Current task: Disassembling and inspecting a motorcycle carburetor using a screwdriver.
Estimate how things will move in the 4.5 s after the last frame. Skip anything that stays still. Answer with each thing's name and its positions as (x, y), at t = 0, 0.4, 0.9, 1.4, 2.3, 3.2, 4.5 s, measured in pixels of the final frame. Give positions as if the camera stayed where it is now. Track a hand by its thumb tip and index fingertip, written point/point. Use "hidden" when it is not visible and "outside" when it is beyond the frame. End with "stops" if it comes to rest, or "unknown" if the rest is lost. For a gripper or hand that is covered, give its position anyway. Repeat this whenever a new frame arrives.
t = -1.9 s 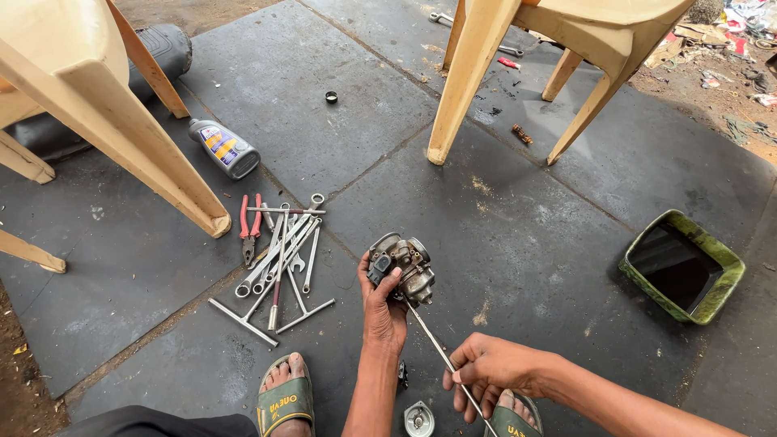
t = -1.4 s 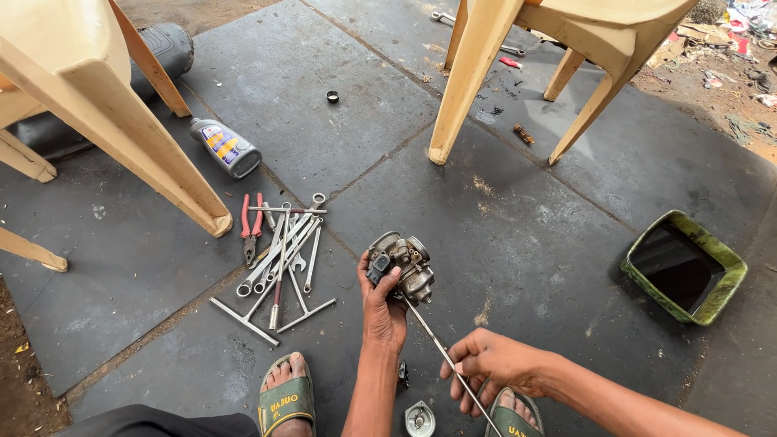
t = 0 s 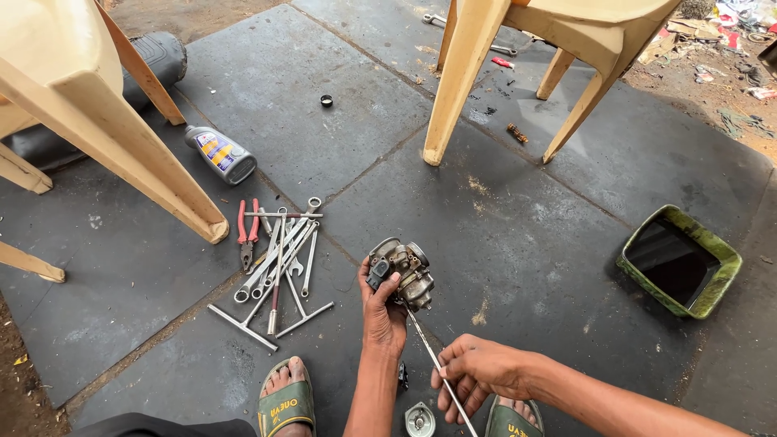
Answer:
carburetor body with yellow float: (397, 267) (396, 267) (393, 272) (392, 275) (386, 278) (380, 279) (365, 286)
long thin screwdriver: (441, 371) (444, 370) (448, 375) (447, 392) (433, 394) stops
metal carburetor float bowl: (418, 290) (417, 291) (415, 293) (416, 295) (413, 300) (434, 314) (411, 354)
left hand: (398, 278)/(370, 256) (396, 279)/(368, 258) (389, 280)/(369, 263) (389, 282)/(371, 263) (382, 286)/(358, 268) (376, 284)/(354, 266) (361, 291)/(346, 272)
right hand: (439, 373)/(443, 385) (438, 369)/(450, 379) (446, 384)/(454, 393) (440, 387)/(444, 397) (408, 314)/(419, 286) (439, 327)/(442, 303) (430, 337)/(429, 332)

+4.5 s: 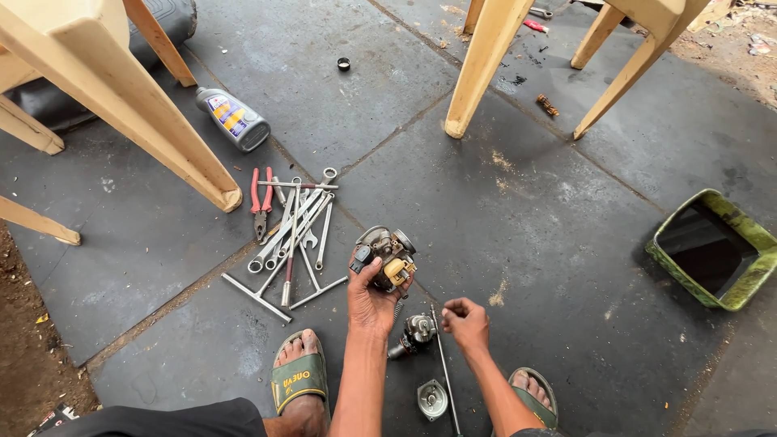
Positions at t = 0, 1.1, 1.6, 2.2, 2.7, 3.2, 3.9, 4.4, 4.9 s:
carburetor body with yellow float: (384, 257) (413, 263) (414, 263) (418, 266) (428, 261) (433, 238) (438, 236) (442, 236) (451, 240)
left hand: (380, 262)/(364, 242) (398, 258)/(410, 251) (402, 258)/(411, 255) (402, 248)/(411, 254) (394, 249)/(434, 280) (458, 253)/(410, 230) (468, 281)/(419, 223) (472, 282)/(420, 223) (477, 288)/(430, 225)
right hand: (446, 312)/(445, 307) (443, 279)/(436, 260) (443, 272)/(438, 272) (447, 270)/(443, 271) (451, 265)/(447, 243) (450, 261)/(456, 239) (455, 255)/(471, 220) (458, 253)/(478, 224) (465, 258)/(487, 224)

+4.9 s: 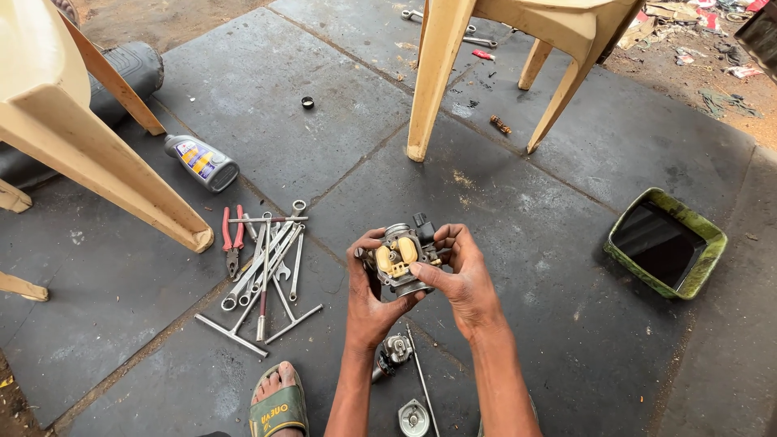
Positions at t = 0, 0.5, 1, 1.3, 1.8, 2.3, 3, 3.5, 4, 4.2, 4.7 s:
carburetor body with yellow float: (402, 256) (414, 250) (420, 249) (421, 248) (421, 247) (423, 247) (425, 242) (413, 268) (393, 273) (399, 282) (397, 277)
left hand: (429, 297)/(381, 244) (438, 284)/(391, 221) (417, 268)/(414, 261) (416, 268)/(415, 262) (416, 268)/(415, 260) (417, 272)/(414, 265) (414, 263)/(396, 247) (376, 248)/(361, 221) (356, 250)/(370, 250) (359, 265)/(368, 265) (358, 269)/(367, 269)
right hand: (415, 270)/(435, 237) (443, 254)/(447, 240) (450, 253)/(454, 243) (449, 255)/(455, 243) (447, 253)/(454, 242) (446, 253)/(452, 240) (451, 254)/(460, 244) (421, 238)/(413, 232) (415, 279)/(405, 265) (419, 278)/(413, 269) (411, 280)/(412, 274)

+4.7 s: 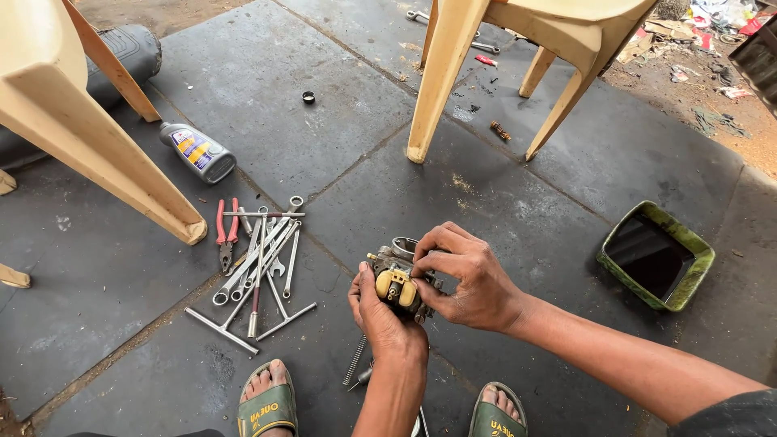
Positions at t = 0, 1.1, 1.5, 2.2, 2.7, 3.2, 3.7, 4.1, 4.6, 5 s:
carburetor body with yellow float: (399, 280) (454, 257) (435, 292) (429, 273) (422, 271) (396, 265) (379, 255) (374, 255) (366, 255) (365, 259)
left hand: (361, 270)/(369, 271) (296, 230)/(343, 201) (321, 227)/(388, 199) (353, 217)/(427, 207) (416, 244)/(426, 219) (354, 208)/(376, 226) (332, 207)/(360, 224) (313, 220)/(336, 236) (304, 224)/(328, 240) (317, 222)/(333, 237)
right hand: (416, 284)/(417, 278) (486, 304)/(444, 210) (467, 347)/(420, 242) (482, 263)/(419, 220) (461, 262)/(420, 215) (438, 292)/(399, 226) (427, 285)/(428, 263) (414, 265)/(413, 259) (402, 261)/(406, 263) (430, 315)/(430, 315)

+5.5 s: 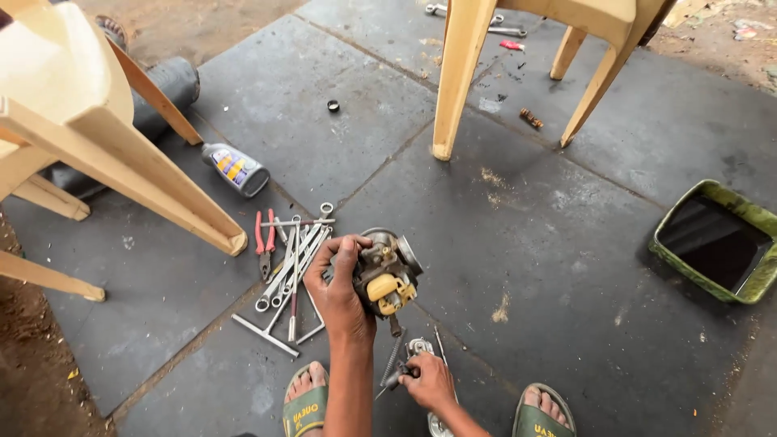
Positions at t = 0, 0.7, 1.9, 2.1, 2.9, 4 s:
carburetor body with yellow float: (382, 273) (417, 280) stops
black diaphragm slide with needle: (398, 374) (485, 278) (452, 290) (450, 289) (447, 288) (439, 294)
left hand: (349, 242)/(359, 245) (405, 248)/(408, 252) stops
right hand: (401, 373)/(409, 363) (481, 264)/(472, 253) (470, 287)/(459, 271) stops

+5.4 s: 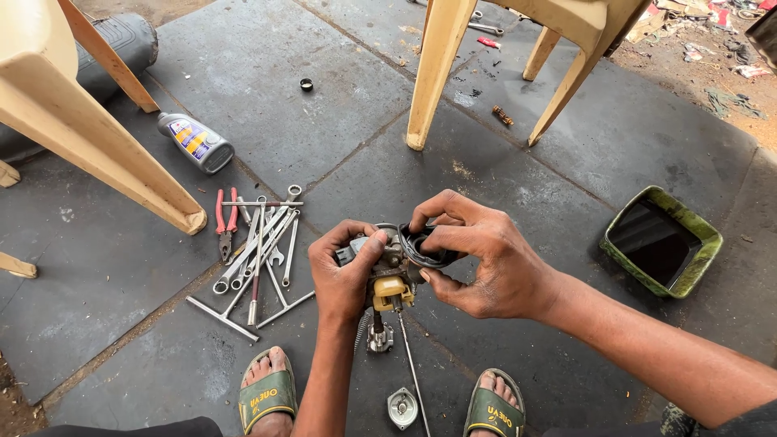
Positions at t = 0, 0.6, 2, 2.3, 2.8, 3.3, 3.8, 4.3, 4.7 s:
black diaphragm slide with needle: (426, 249) (438, 255) (457, 209) (456, 211) (450, 258) (451, 260) (451, 263) stops
right hand: (430, 275)/(425, 261) (427, 307)/(437, 270) (475, 225)/(447, 205) (470, 233)/(444, 208) (432, 301)/(450, 279) (439, 304)/(451, 282) (439, 306)/(450, 283) (439, 307)/(441, 288) (438, 309)/(430, 286)

